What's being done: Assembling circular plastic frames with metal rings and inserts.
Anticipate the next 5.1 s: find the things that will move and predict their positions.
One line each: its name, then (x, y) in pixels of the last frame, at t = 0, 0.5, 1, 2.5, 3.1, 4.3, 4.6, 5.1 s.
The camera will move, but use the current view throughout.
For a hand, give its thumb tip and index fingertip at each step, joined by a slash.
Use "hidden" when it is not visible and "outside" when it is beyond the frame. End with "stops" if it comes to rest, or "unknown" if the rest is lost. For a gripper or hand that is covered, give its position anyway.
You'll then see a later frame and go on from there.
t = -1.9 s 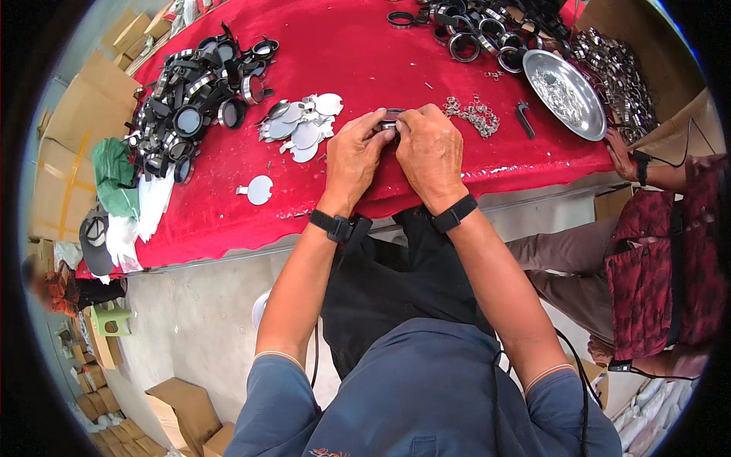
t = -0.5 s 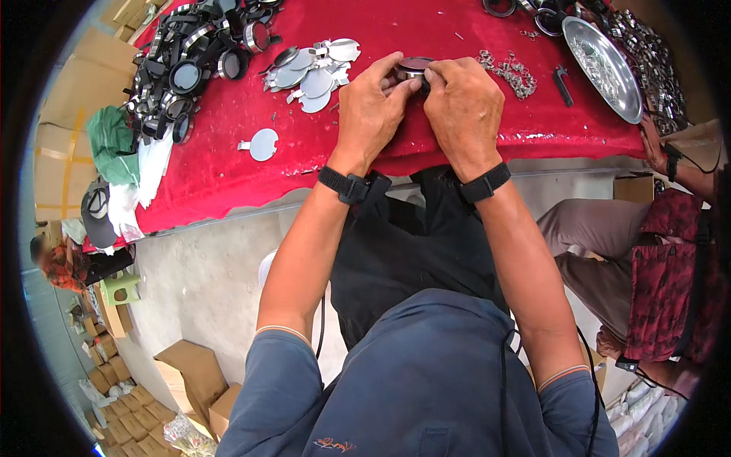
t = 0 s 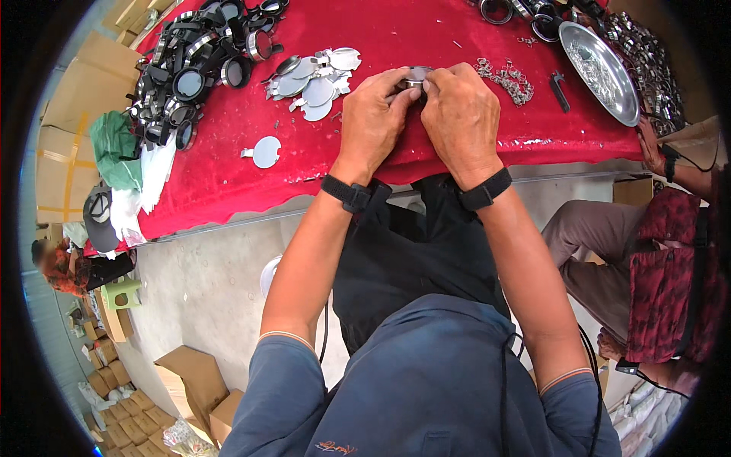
black ring frame with handle and metal lid: (416, 80) (400, 87) (393, 86) (401, 91) (404, 100) (403, 84) stops
left hand: (414, 91)/(404, 67) (388, 93)/(386, 78) (381, 106)/(382, 78) (394, 88)/(411, 76) (394, 87)/(404, 82) (391, 84)/(397, 72) (393, 85)/(399, 72) (397, 82)/(398, 70)
right hand: (429, 83)/(432, 79) (405, 97)/(410, 71) (395, 103)/(400, 84) (411, 77)/(404, 69) (420, 83)/(409, 72) (469, 42)/(470, 41) (455, 41)/(463, 44) (427, 68)/(424, 69)

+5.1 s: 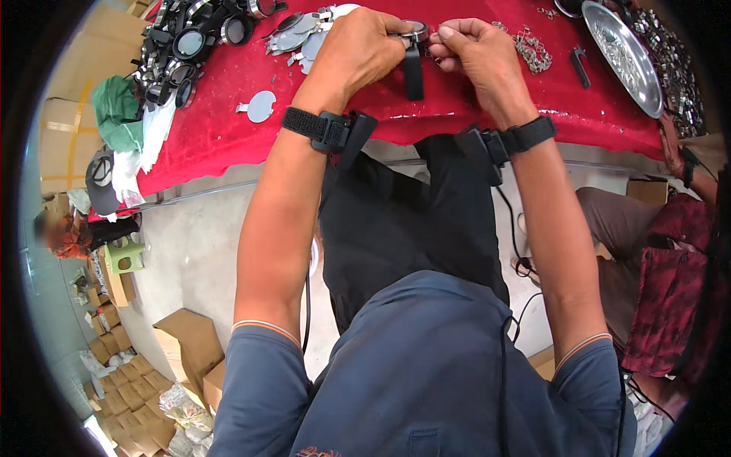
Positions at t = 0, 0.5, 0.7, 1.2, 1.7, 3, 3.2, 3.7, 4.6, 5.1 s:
black ring frame with handle and metal lid: (413, 38) (408, 39) (407, 40) (407, 39) (406, 38) (415, 41) (418, 42) (435, 48) (432, 47) (425, 45)
black L-shaped plastic tool: (579, 67) (579, 67) (579, 67) (579, 67) (579, 67) (578, 62) (579, 60) (450, 30) (442, 25) (577, 44)
left hand: (404, 38)/(407, 27) (406, 43)/(420, 43) (406, 42)/(420, 41) (401, 40)/(413, 29) (403, 38)/(412, 27) (416, 71)/(407, 26) (425, 77)/(412, 28) (442, 74)/(424, 29) (435, 65)/(431, 27) (438, 77)/(425, 25)
right hand: (437, 26)/(434, 28) (422, 32)/(417, 42) (423, 33)/(416, 44) (421, 34)/(422, 49) (421, 37)/(424, 38) (577, 75)/(586, 69) (576, 66)/(583, 63) (455, 43)/(461, 37) (434, 50)/(450, 41) (573, 55)/(576, 52)

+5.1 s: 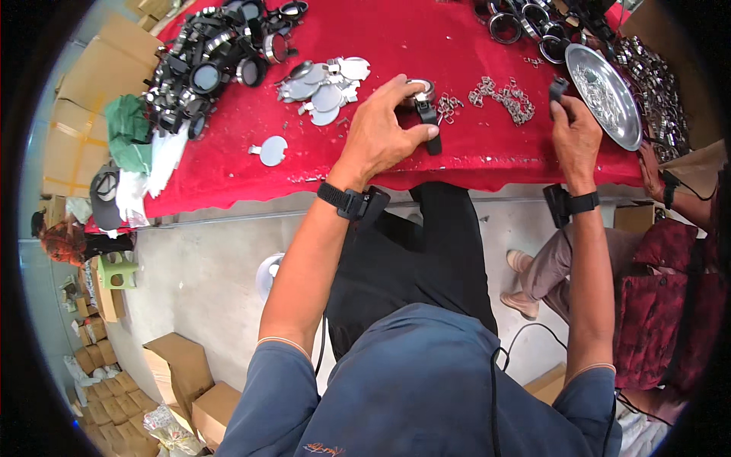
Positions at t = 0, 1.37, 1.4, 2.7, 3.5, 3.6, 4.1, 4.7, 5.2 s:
black ring frame with handle and metal lid: (420, 96) (309, 24) stops
black ring frame with handle and metal band: hidden hidden hidden outside (370, 108) (372, 109) (388, 115) (392, 116) (391, 132)
black ring frame with handle and metal band: hidden hidden hidden (412, 1) outside stops
left hand: (431, 132)/(422, 82) (475, 41)/(472, 9) (476, 37)/(470, 7) outside (351, 109)/(366, 110) (352, 110)/(368, 110) (365, 113)/(380, 114) (369, 113)/(379, 122) (367, 125)/(374, 111)
right hand: (554, 102)/(557, 97) (553, 110)/(560, 103) (553, 110)/(560, 103) (552, 105)/(556, 98) (556, 99)/(561, 99) (557, 99)/(562, 100) (564, 100)/(573, 102) (566, 100)/(572, 103) (485, 131)/(492, 107)

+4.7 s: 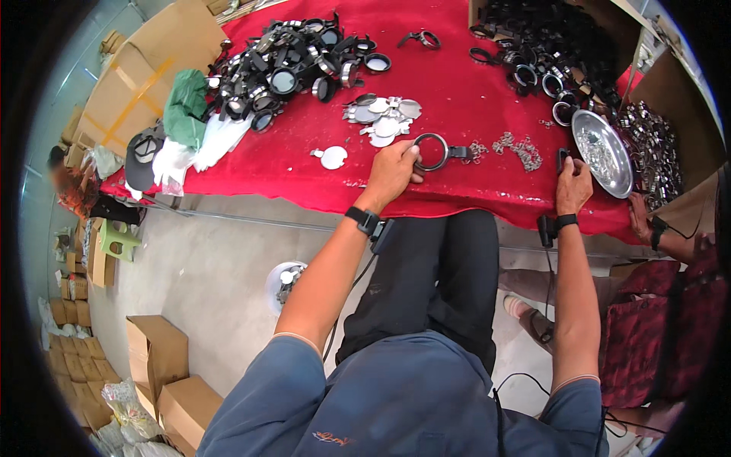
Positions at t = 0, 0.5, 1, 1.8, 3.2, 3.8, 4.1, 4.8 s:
black ring frame with handle and metal band: (431, 152) (428, 164) (449, 131) (454, 126) (453, 127) (451, 131) (456, 132) (458, 135)
round metal lid with tab: (408, 109) (408, 109) (408, 109) (410, 105) (453, 120) (453, 125) (458, 126) (459, 129)
left hand: (414, 145)/(420, 154) (412, 154)/(417, 145) (402, 116)/(401, 104) (407, 106)/(404, 97) (449, 133)/(440, 113) (451, 138)/(446, 121) (450, 136)/(447, 121) (443, 134)/(440, 114)
right hand: (569, 157)/(574, 160) (501, 171)/(508, 154) (460, 168)/(466, 157) (474, 163)/(480, 155) (465, 128)/(467, 123) (462, 133)/(465, 127) stops

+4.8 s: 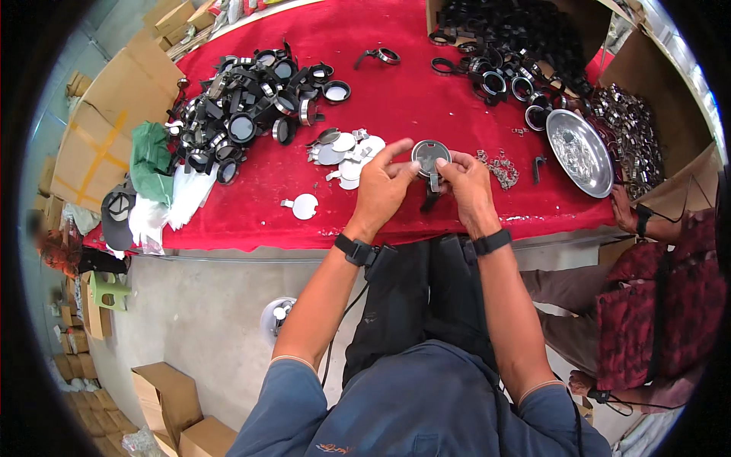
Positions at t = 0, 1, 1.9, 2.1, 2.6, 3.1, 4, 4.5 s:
left hand: (415, 166)/(409, 144) (420, 185)/(419, 149) (426, 182)/(422, 147) (435, 176)/(431, 146) (426, 160)/(434, 145) (425, 154)/(432, 145) stops
right hand: (436, 161)/(436, 158) (469, 160)/(470, 160) (463, 181)/(467, 181) (464, 178)/(461, 176) (447, 156)/(442, 144) (442, 155)/(440, 143) (477, 182)/(478, 170) (478, 189)/(480, 176)

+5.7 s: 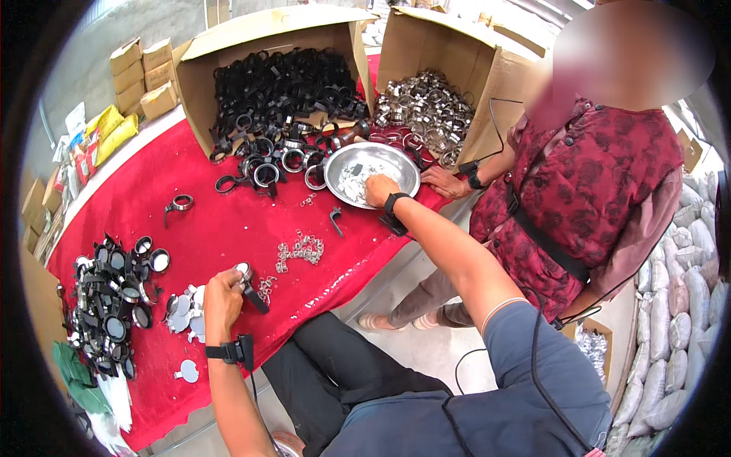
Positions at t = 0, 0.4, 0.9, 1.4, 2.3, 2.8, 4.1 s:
right hand: (370, 189)/(372, 188) (375, 176)/(374, 172) (281, 257)/(280, 261) (257, 267)/(257, 269) (258, 274)/(252, 271) (256, 269)/(253, 267) (312, 242)/(309, 228)

